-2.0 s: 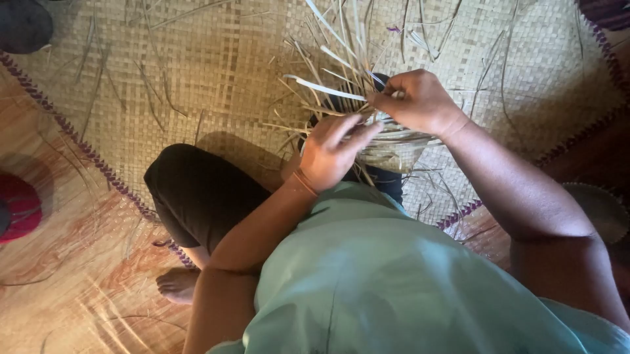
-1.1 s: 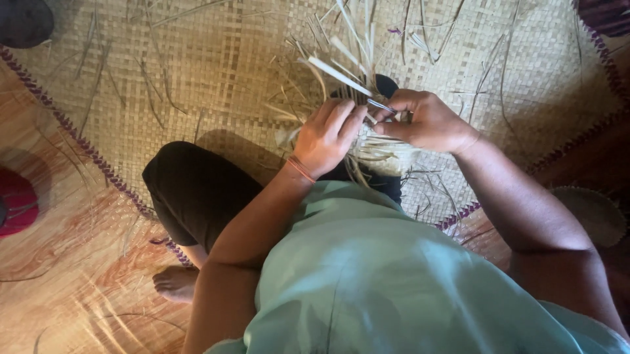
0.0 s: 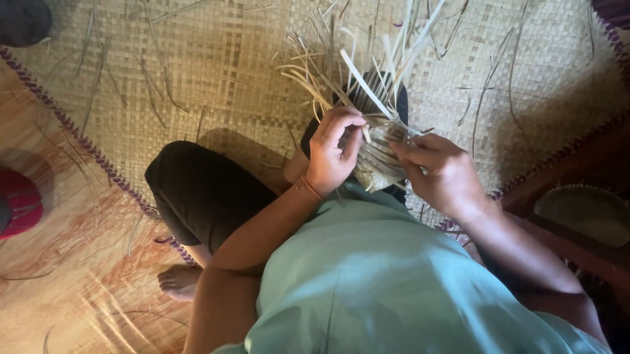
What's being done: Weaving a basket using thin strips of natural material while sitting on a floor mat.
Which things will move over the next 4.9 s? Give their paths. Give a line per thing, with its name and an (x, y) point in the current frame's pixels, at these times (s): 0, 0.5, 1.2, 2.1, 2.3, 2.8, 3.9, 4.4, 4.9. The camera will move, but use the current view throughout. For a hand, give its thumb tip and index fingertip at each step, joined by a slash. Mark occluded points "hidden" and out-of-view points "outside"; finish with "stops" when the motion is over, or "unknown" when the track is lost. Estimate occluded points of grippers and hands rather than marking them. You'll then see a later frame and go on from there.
left hand: (361, 124)/(365, 121) (368, 131)/(366, 126) (370, 138)/(374, 110) (366, 140)/(366, 114) (367, 141)/(367, 116) (370, 137)/(369, 102) (368, 143)/(361, 96) (368, 143)/(361, 95) (372, 147)/(364, 94)

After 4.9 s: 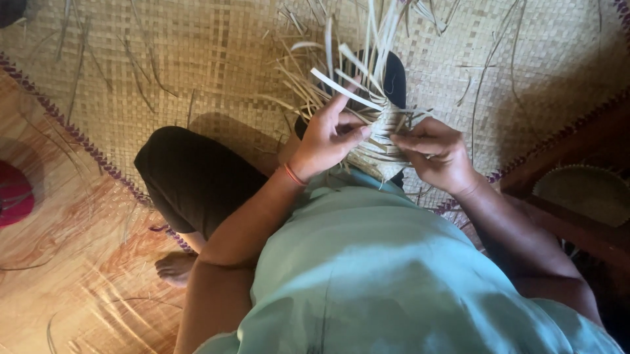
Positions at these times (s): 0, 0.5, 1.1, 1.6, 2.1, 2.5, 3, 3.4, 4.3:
left hand: (366, 133)/(357, 75) (363, 132)/(352, 77) (372, 137)/(370, 83) (385, 140)/(390, 138) (359, 121)/(364, 115) (363, 141)/(362, 126) (378, 173)/(384, 177) (366, 126)/(370, 118) (361, 115)/(368, 107)
right hand: (404, 142)/(394, 142) (408, 156)/(395, 152) (404, 147)/(395, 144) (394, 141)/(391, 136) (393, 144)/(389, 140) (397, 143)/(398, 141) (396, 133)/(394, 126) (394, 136)/(393, 127) (392, 141)/(390, 134)

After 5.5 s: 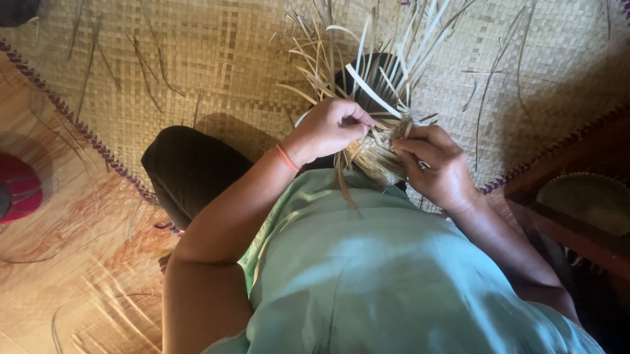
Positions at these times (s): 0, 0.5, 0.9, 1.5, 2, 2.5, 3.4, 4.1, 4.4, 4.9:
left hand: (365, 132)/(370, 126) (362, 154)/(369, 141) (358, 151)/(367, 137) (358, 156)/(367, 141) (356, 152)/(364, 141) (370, 147)/(363, 136) (371, 144)/(364, 142) (367, 130)/(354, 140) (370, 135)/(359, 142) (366, 129)/(358, 138)
right hand: (398, 146)/(394, 142) (396, 151)/(389, 145) (415, 156)/(395, 148) (424, 156)/(392, 146) (429, 158)/(392, 141) (438, 162)/(402, 150) (434, 166)/(410, 151) (437, 165)/(410, 147) (438, 166)/(412, 148) (434, 148)/(436, 142)

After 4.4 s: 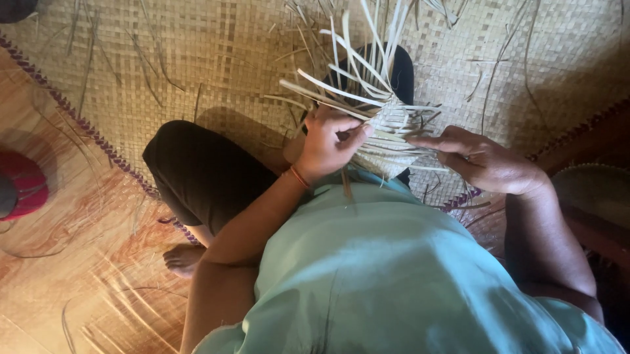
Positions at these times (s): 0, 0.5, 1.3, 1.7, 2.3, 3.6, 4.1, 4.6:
partly woven straw basket: (386, 140) (388, 139) (385, 140) (386, 139) (374, 140) (386, 126) stops
small metal weaving tool with white handle: hidden (465, 133) (429, 134) (444, 139) (417, 133) (425, 95) (429, 92) (453, 125)
left hand: (371, 130)/(359, 137) (365, 124)/(358, 133) (374, 132)/(363, 129) (367, 132)/(358, 130) (351, 107)/(348, 106) (369, 109)/(367, 113) (373, 108)/(369, 106) (371, 111)/(370, 108)
right hand: (442, 160)/(414, 142) (437, 141)/(440, 135) (411, 145)/(412, 139) (422, 143)/(422, 140) (394, 138)/(399, 134) (424, 114)/(424, 108) (412, 116)/(413, 113) (423, 126)/(422, 122)

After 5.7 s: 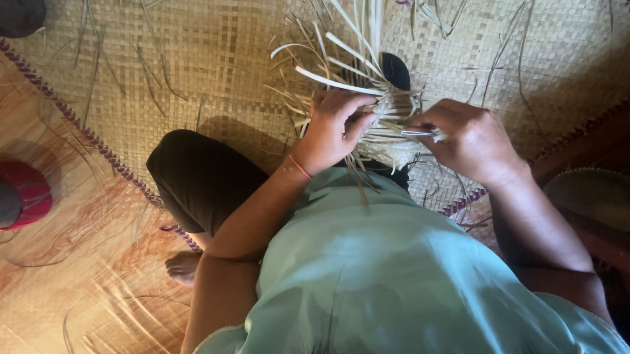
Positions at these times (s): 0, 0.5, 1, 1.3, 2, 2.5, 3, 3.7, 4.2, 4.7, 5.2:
partly woven straw basket: (387, 128) (390, 126) (391, 126) (392, 128) (390, 130) (391, 131) (391, 132) (390, 134) (387, 139) stops
small metal weaving tool with white handle: (422, 133) (432, 116) (437, 114) (442, 107) (447, 112) (428, 123) (415, 116) (423, 91) (437, 98) (435, 111) (434, 104)
left hand: (378, 115)/(377, 100) (378, 119)/(384, 117) (391, 125)/(387, 117) (384, 125)/(387, 122) (389, 138)/(392, 126) (395, 134)/(390, 120) (395, 136)/(388, 116) (385, 118)/(375, 122) (377, 118)/(371, 118) (380, 120)/(373, 119) (382, 125)/(373, 124)
right hand: (419, 130)/(418, 127) (425, 122)/(426, 126) (422, 125)/(418, 128) (421, 120)/(421, 125) (418, 117)/(420, 119) (417, 127)/(418, 132) (394, 113)/(407, 117) (399, 95)/(405, 112) (403, 94)/(412, 115) (405, 105)/(411, 127) (405, 96)/(406, 112)

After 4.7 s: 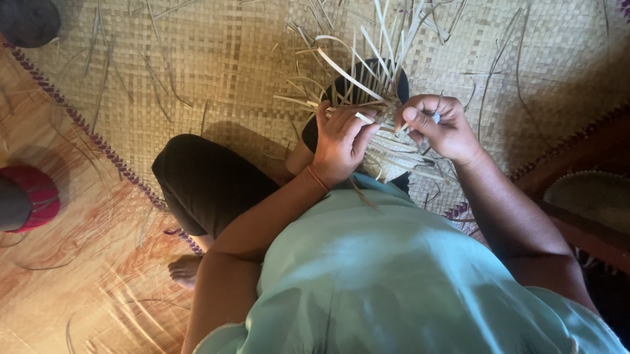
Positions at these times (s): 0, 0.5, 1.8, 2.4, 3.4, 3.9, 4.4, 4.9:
small metal weaving tool with white handle: (436, 114) (435, 107) (402, 88) (408, 121) hidden hidden hidden hidden
left hand: (382, 123)/(375, 122) (383, 128)/(375, 127) (377, 133)/(389, 123) (371, 124)/(386, 119) (376, 136)/(377, 127) (372, 141)/(370, 136) (368, 145)/(365, 135) (372, 147)/(368, 133)
right hand: (407, 108)/(412, 130) (407, 100)/(407, 116) (377, 98)/(385, 111) (388, 145)/(392, 118) (413, 154)/(399, 152) (418, 154)/(401, 152) (418, 158)/(398, 148) (416, 147)/(395, 148)

